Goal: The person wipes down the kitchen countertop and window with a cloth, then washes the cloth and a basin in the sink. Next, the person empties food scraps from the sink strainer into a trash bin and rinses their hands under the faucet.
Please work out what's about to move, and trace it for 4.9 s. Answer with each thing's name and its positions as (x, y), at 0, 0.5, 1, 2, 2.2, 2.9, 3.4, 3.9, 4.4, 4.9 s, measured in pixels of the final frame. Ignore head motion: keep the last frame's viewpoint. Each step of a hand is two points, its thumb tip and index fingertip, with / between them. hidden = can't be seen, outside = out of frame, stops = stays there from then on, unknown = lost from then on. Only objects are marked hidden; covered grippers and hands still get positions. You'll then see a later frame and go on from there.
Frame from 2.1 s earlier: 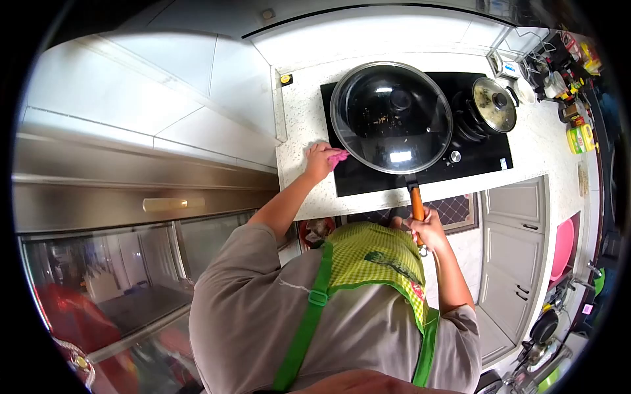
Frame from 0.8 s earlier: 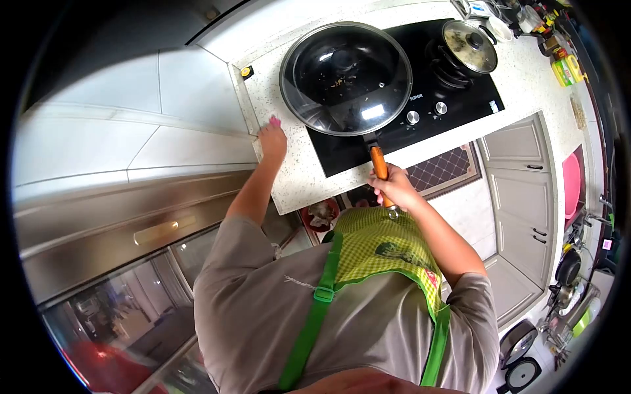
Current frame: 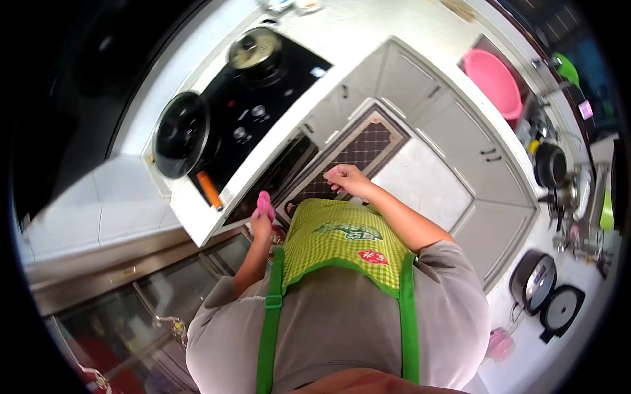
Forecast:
pink cleaning cloth: (264, 205) (431, 128) (498, 82) (495, 83) (496, 71) (489, 89) (482, 98) (499, 67) (501, 77) (510, 71)
left hand: (265, 205)/(271, 208) (424, 120)/(429, 122) (458, 66)/(455, 71) (486, 63)/(483, 75) (488, 64)/(491, 76) (493, 73)/(488, 81) (486, 65)/(477, 76) (498, 67)/(500, 77) (499, 60)/(499, 71) (518, 56)/(515, 65)
right hand: (328, 176)/(327, 177) (431, 136)/(432, 130) (502, 86)/(500, 87) (496, 77)/(494, 80) (511, 63)/(507, 65) (498, 90)/(497, 89) (493, 95)/(490, 98) (507, 56)/(508, 61) (510, 69)/(507, 75) (508, 65)/(503, 63)

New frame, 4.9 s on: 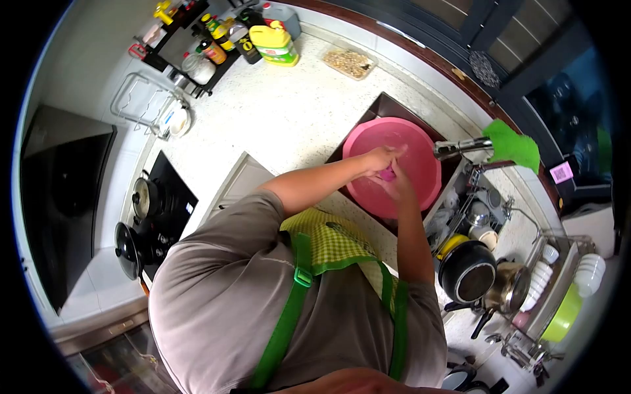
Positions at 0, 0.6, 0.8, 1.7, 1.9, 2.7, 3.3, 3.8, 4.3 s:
pink cleaning cloth: (387, 172) hidden hidden (364, 138) (318, 123) (227, 136) (183, 168) (186, 167) (249, 122)
left hand: (405, 145)/(399, 161) (395, 171)/(403, 159) (388, 163)/(391, 149) (351, 138)/(349, 134) (301, 124)/(299, 120) (181, 206)/(178, 200) (180, 211)/(178, 206) (185, 210)/(184, 206) (178, 197)/(179, 193)
right hand: (390, 160)/(387, 152) (380, 176)/(378, 165) (376, 170)/(377, 159) (385, 142)/(385, 140) (344, 101)/(335, 104) (216, 139)/(219, 122) (180, 180)/(176, 171) (185, 183)/(178, 173) (243, 127)/(242, 114)

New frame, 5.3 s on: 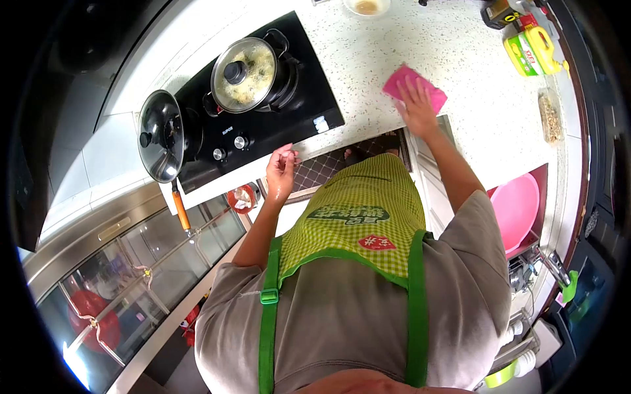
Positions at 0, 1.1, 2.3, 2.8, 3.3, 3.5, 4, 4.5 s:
pink cleaning cloth: (414, 90) (464, 41) (509, 157) (475, 81) (364, 57) (342, 44) (483, 108) (490, 181)
left hand: (292, 155)/(291, 145) (361, 121)/(361, 113) (454, 110)/(455, 107) (383, 124)/(384, 116) (349, 139)/(349, 132) (348, 138)/(348, 132) (439, 109)/(439, 107) (467, 162)/(469, 159)
right hand: (396, 103)/(400, 81) (448, 47)/(445, 38) (506, 166)/(514, 151) (471, 88)/(469, 75) (357, 70)/(345, 58) (335, 57)/(325, 45) (472, 107)/(478, 95) (481, 177)/(490, 167)

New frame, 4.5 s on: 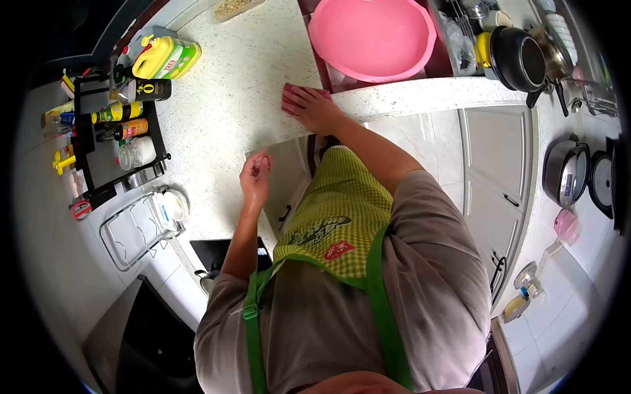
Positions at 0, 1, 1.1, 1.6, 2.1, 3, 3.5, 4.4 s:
pink cleaning cloth: (304, 98) (458, 79) (440, 81) (282, 84) outside (388, 49) (396, 76) (389, 55)
pink plastic basin: (372, 35) (372, 35) (372, 35) (372, 35) (372, 35) (372, 31) (366, 38) (380, 17)
left hand: (265, 161)/(266, 153) (366, 99)/(363, 92) (357, 99)/(354, 94) (280, 113)/(280, 108) (274, 88)/(275, 83) (348, 61)/(342, 70) (340, 48)/(335, 45) (377, 31)/(373, 26)
right hand: (296, 118)/(286, 104) (453, 88)/(443, 74) (434, 89)/(424, 76) (280, 95)/(266, 91) outside (391, 53)/(387, 49) (392, 82)/(392, 83) (383, 53)/(382, 54)

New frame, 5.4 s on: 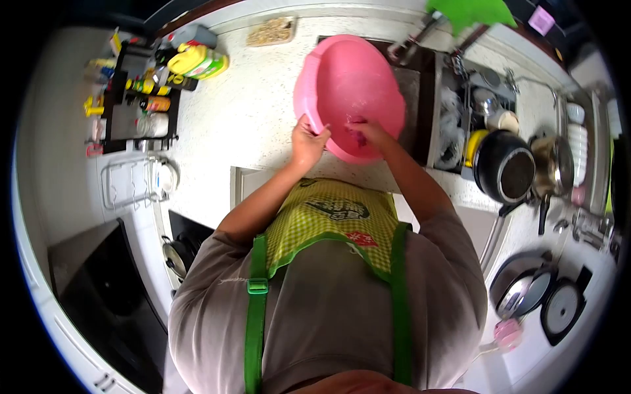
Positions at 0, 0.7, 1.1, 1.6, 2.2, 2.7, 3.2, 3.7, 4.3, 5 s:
pink cleaning cloth: (356, 131) (387, 119) (354, 73) (204, 47) (196, 50) (308, 39) (377, 129) hidden hidden hidden
pink plastic basin: (349, 98) (338, 102) (347, 102) (332, 113) (333, 116) (339, 99) (348, 97) (352, 94) stops
left hand: (328, 127)/(325, 116) (338, 119)/(326, 120) (326, 128)/(319, 130) (319, 135)/(312, 136) (320, 136)/(313, 135) (325, 136)/(315, 137) (325, 129)/(324, 120) (332, 120)/(331, 111) (331, 123)/(330, 114) (324, 114)/(315, 107)
right hand: (344, 128)/(347, 131) (378, 104)/(378, 107) (351, 47)/(342, 55) (182, 40)/(198, 42) (176, 50)/(190, 49) (297, 43)/(296, 33) (371, 118)/(363, 118) (330, 135)/(325, 139) (344, 144)/(340, 141) (344, 135)/(337, 140)

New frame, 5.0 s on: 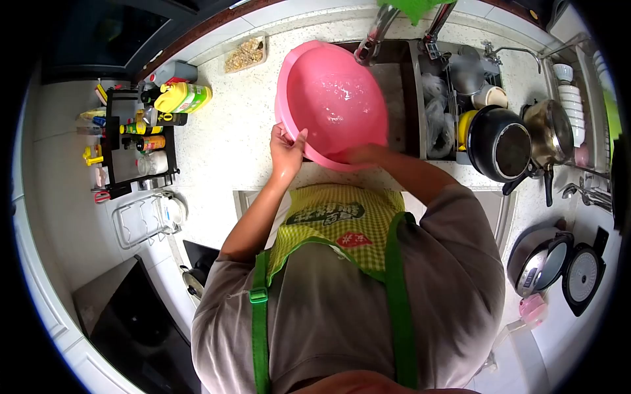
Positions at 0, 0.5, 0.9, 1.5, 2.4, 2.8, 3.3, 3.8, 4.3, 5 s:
pink cleaning cloth: hidden hidden hidden (350, 152) (337, 79) (357, 151) (356, 118) (354, 88) (362, 109) hidden
left hand: (304, 130)/(295, 125) (314, 133)/(299, 122) (309, 128)/(291, 109) (297, 135)/(278, 115) (298, 142)/(275, 122) (298, 138)/(275, 120) (302, 138)/(283, 121) (302, 139)/(284, 120) (299, 140)/(284, 121) (309, 136)/(288, 118)
right hand: (330, 145)/(325, 150) (317, 148)/(318, 153) (327, 145)/(325, 151) (338, 153)/(339, 154) (341, 88)/(331, 80) (357, 162)/(347, 156) (306, 147)/(303, 154) (354, 91)/(353, 83) (362, 117)/(356, 112) (323, 150)/(319, 155)

